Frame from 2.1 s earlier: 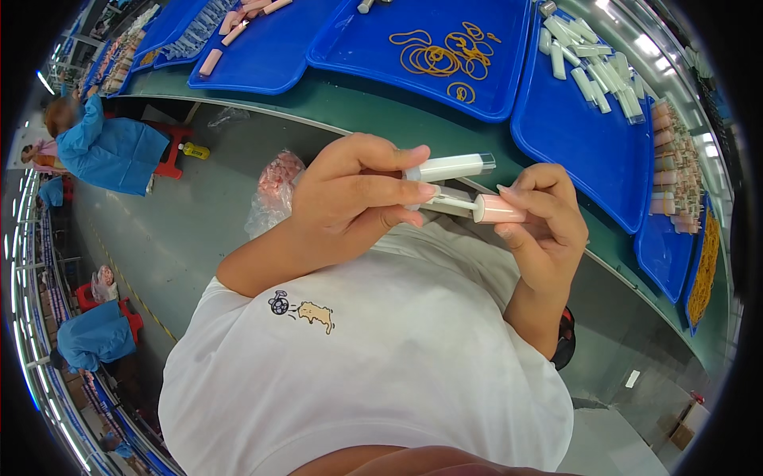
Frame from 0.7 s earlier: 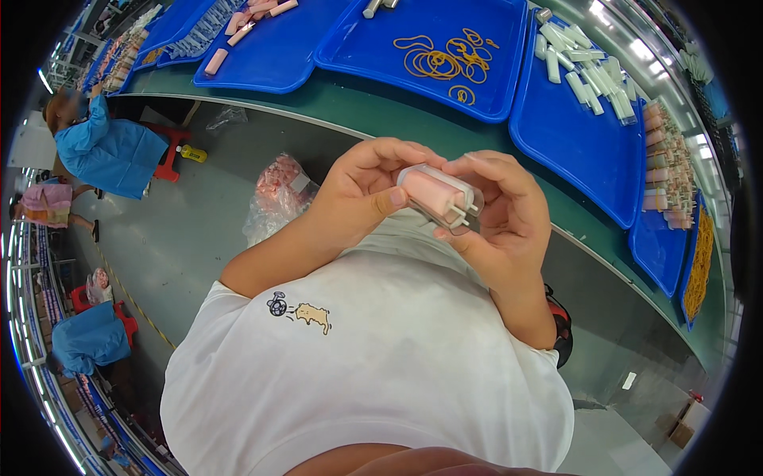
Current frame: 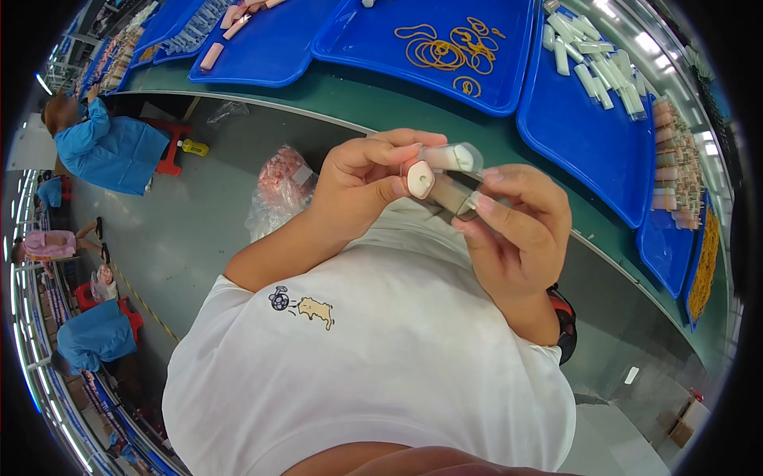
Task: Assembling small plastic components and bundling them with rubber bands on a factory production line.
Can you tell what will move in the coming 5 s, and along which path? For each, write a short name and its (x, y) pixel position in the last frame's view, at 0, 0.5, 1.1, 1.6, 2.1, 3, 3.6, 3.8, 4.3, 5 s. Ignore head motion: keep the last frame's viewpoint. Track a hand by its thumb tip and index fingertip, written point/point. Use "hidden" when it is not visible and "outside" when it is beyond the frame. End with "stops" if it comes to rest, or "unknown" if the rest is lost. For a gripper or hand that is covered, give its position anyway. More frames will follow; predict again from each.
three-tube lip gloss set: (441, 178) (435, 199) (438, 200) (445, 213) (446, 213) (389, 154) (384, 181) (377, 171) (393, 171) (356, 155)
left hand: (406, 176)/(414, 155) (406, 208)/(413, 167) (409, 203)/(419, 169) (408, 206)/(427, 173) (408, 206)/(425, 176) (351, 156)/(365, 128) (346, 190)/(366, 152) (346, 184)/(363, 142) (358, 178)/(380, 145) (323, 169)/(343, 128)
right hand: (446, 221)/(473, 204) (433, 249)/(466, 230) (436, 266)/(475, 227) (461, 243)/(477, 191) (457, 244)/(476, 194) (496, 69)/(499, 53) (493, 73)/(497, 68) (492, 66)/(499, 63) (498, 53)/(501, 50) (422, 267)/(414, 260)

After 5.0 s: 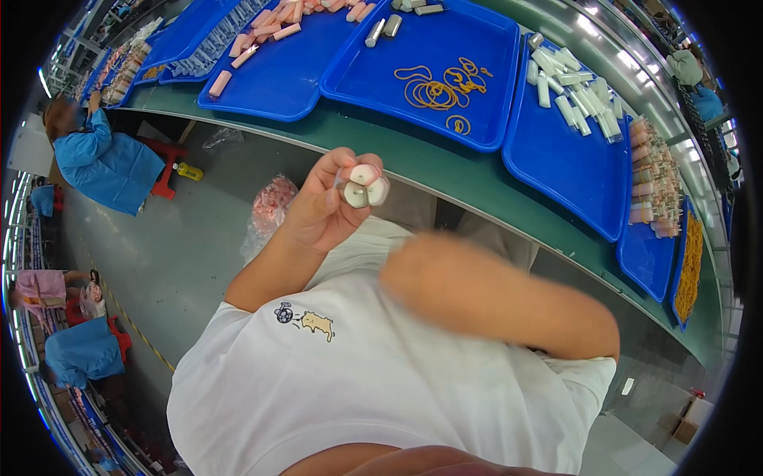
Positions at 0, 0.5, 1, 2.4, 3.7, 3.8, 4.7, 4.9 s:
three-tube lip gloss set: (362, 186) (384, 183) (415, 201) (440, 235) (650, 231) (650, 228) (650, 210) (650, 210)
left hand: (333, 198)/(351, 161) (350, 192)/(369, 159) (406, 220)/(417, 183) (444, 269)/(456, 223) (236, 60)/(231, 54) (205, 29)/(200, 27) outside outside
right hand: (420, 287)/(413, 281) (458, 385)/(463, 390) (428, 240)/(447, 199) (456, 264)/(484, 225) (648, 232)/(667, 219) (649, 232)/(672, 218) (678, 293)/(688, 285) (659, 229)/(671, 216)

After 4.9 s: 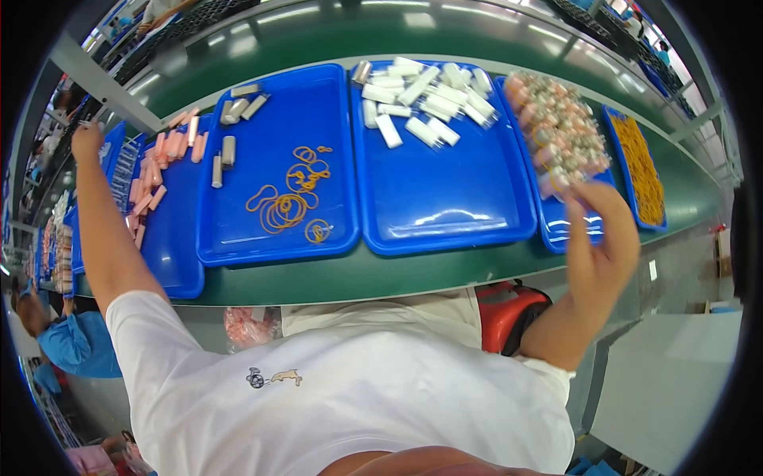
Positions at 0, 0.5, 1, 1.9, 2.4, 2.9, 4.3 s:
white cap with three applicator wands: hidden (167, 221) (300, 300) (327, 318) (329, 335) (328, 336) (264, 315)
white plastic tube: hidden (431, 116) (428, 260) (405, 294) (401, 298) (390, 317) (289, 306)
left hand: (87, 128)/(84, 134) (145, 223)/(168, 183) (304, 321)/(266, 260) (335, 337)/(316, 289) (323, 348)/(338, 307) (297, 348)/(336, 325) (272, 333)/(245, 302)
right hand: (575, 203)/(584, 181) (444, 127)/(426, 110) (426, 273)/(432, 212) (413, 306)/(415, 265) (415, 301)/(411, 277) (404, 335)/(405, 306) (232, 144)/(226, 131)

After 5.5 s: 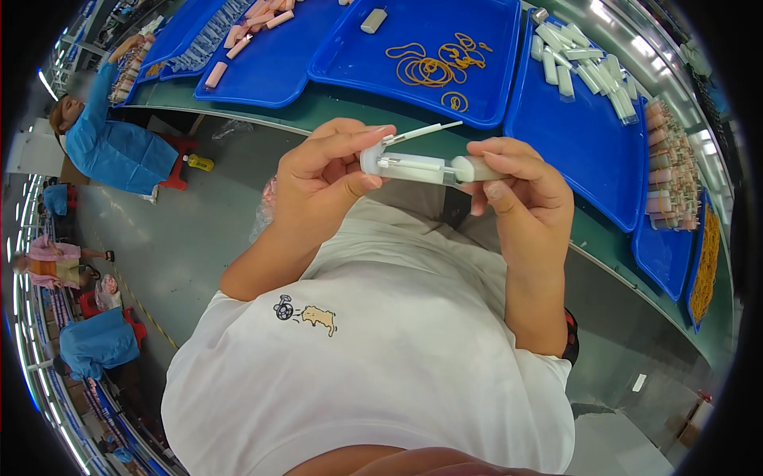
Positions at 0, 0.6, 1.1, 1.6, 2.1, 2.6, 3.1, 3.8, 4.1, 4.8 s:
white cap with three applicator wands: (379, 157) (393, 166) (404, 179) (414, 189) (420, 214) (413, 217) (308, 151) (241, 162) (293, 151) (397, 190)
white plastic tube: (415, 168) (420, 169) (430, 184) (436, 188) (450, 207) (435, 212) (338, 135) (260, 135) (324, 124) (429, 172)
gray plastic tube: (479, 169) (484, 178) (484, 193) (477, 193) (462, 217) (443, 222) (339, 151) (271, 152) (334, 153) (426, 204)
pink plastic tube: hidden hidden hidden hidden hidden hidden hidden (289, 40) (404, 81) (485, 194)
left hand: (384, 182)/(385, 131) (388, 185)/(396, 144) (400, 204)/(412, 157) (409, 214)/(423, 169) (411, 230)/(423, 190) (410, 235)/(412, 191) (301, 157)/(315, 133) (237, 169)/(238, 144) (298, 168)/(291, 128) (394, 215)/(401, 178)
right hand: (488, 187)/(487, 163) (488, 200)/(495, 170) (483, 215)/(495, 186) (477, 213)/(486, 184) (467, 234)/(473, 204) (451, 237)/(452, 210) (344, 108)/(321, 82) (288, 42)/(268, 29) (413, 86)/(405, 59) (495, 212)/(503, 177)

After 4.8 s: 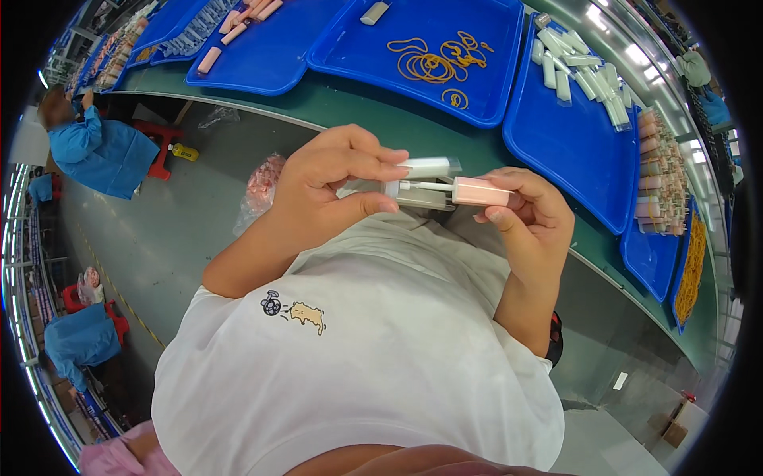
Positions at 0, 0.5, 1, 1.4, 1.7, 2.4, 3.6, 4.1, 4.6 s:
white cap with three applicator wands: (395, 184) (392, 204) (401, 218) (404, 220) (417, 224) (423, 205) (351, 159) (342, 151) (348, 151)
white plastic tube: (428, 168) (427, 191) (436, 200) (439, 201) (449, 204) (456, 190) (365, 138) (355, 124) (372, 132)
gray plastic tube: (423, 199) (423, 217) (432, 230) (430, 228) hidden hidden (387, 175) (379, 161) (391, 163)
pink plastic tube: (482, 192) (483, 210) (478, 220) (475, 221) (463, 222) (459, 218) (335, 184) (330, 169) (355, 175)
left hand: (390, 209)/(400, 172) (385, 226)/(395, 187) (398, 242)/(405, 197) (398, 250)/(403, 205) (415, 256)/(416, 212) (421, 233)/(433, 181) (307, 151)/(370, 121) (297, 142)/(348, 113) (312, 151)/(360, 119)
right hand: (491, 210)/(500, 176) (484, 234)/(495, 196) (484, 241)/(493, 204) (477, 244)/(488, 210) (466, 245)/(476, 211) (465, 239)/(476, 210) (469, 84)/(464, 70) (494, 84)/(480, 78) (478, 159)/(479, 126)

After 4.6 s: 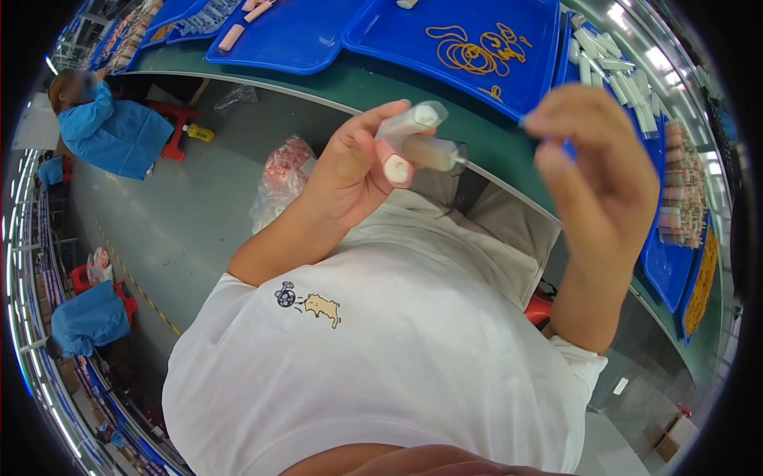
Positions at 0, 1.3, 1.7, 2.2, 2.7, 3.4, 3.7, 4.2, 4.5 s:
white cap with three applicator wands: (389, 138) (404, 159) (401, 155) (415, 165) (422, 163) (398, 143) (379, 143) (363, 131) (375, 133)
white plastic tube: (415, 120) (443, 152) (438, 150) (451, 166) (458, 169) (413, 140) (397, 139) (380, 125) (392, 132)
gray plastic tube: (433, 154) (456, 181) (453, 186) (460, 198) (465, 197) (435, 150) (416, 158) (403, 135) (413, 149)
pink plastic tube: (395, 164) (419, 200) (402, 196) (425, 210) (441, 208) (410, 167) (392, 161) (380, 148) (388, 155)
yellow rubber band: (446, 32) (446, 32) (446, 32) (446, 32) (446, 32) (446, 32) (446, 33) (458, 262) (468, 225)
left hand: (352, 135)/(401, 105) (375, 169)/(425, 125) (372, 157)/(420, 118) (389, 167)/(438, 130) (401, 177)/(443, 134) (379, 135)/(406, 123) (350, 130)/(387, 123) (341, 123)/(367, 112) (349, 119)/(381, 112)
right hand: (532, 161)/(534, 127) (446, 255)/(480, 202) (450, 231)/(487, 175) (477, 212)/(508, 154) (493, 197)/(504, 168) (517, 31)/(517, 19) (467, 36)/(476, 34) (479, 221)/(483, 222) (478, 260)/(481, 259)

